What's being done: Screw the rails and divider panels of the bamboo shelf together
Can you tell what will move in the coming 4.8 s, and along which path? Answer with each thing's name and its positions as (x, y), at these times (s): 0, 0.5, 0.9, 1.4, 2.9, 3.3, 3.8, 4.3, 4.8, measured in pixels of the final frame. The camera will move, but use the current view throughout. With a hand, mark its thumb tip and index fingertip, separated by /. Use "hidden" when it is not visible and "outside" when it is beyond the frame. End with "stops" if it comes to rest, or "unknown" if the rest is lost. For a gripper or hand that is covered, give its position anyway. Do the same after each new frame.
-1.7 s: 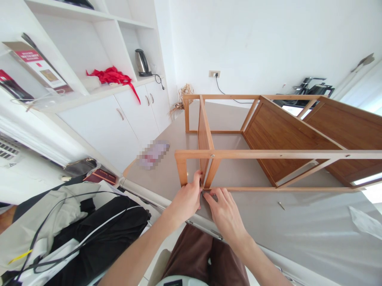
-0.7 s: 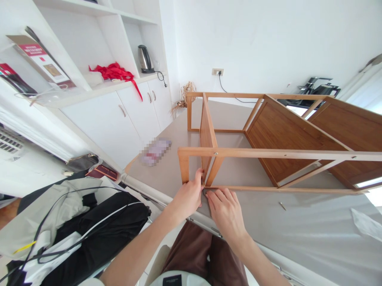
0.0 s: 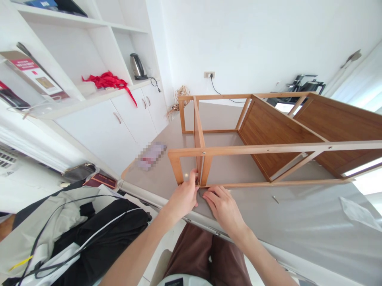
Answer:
small metal hex key: (204, 188) (203, 188) (203, 188) (203, 188) (203, 189) (203, 196) (203, 188) stops

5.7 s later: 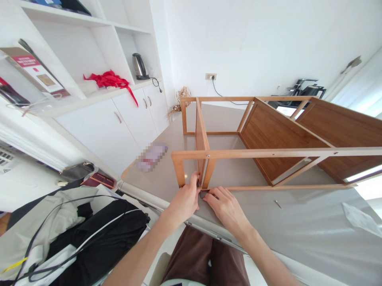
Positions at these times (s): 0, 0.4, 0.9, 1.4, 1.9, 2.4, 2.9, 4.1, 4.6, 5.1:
small metal hex key: (205, 191) (204, 190) (204, 191) (205, 191) (204, 191) (204, 190) (203, 192) (208, 200) (204, 190) (203, 189)

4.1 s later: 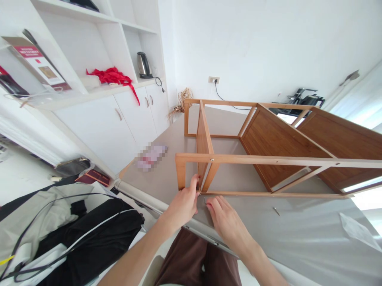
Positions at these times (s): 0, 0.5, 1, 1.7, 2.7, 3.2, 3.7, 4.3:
small metal hex key: (207, 204) (203, 194) stops
right hand: (210, 206)/(207, 210) (207, 201)/(203, 205) (205, 200)/(202, 205) (204, 201)/(199, 202) (207, 200)/(205, 203) (207, 204)/(203, 206) (209, 204)/(202, 203) (206, 202)/(201, 203)

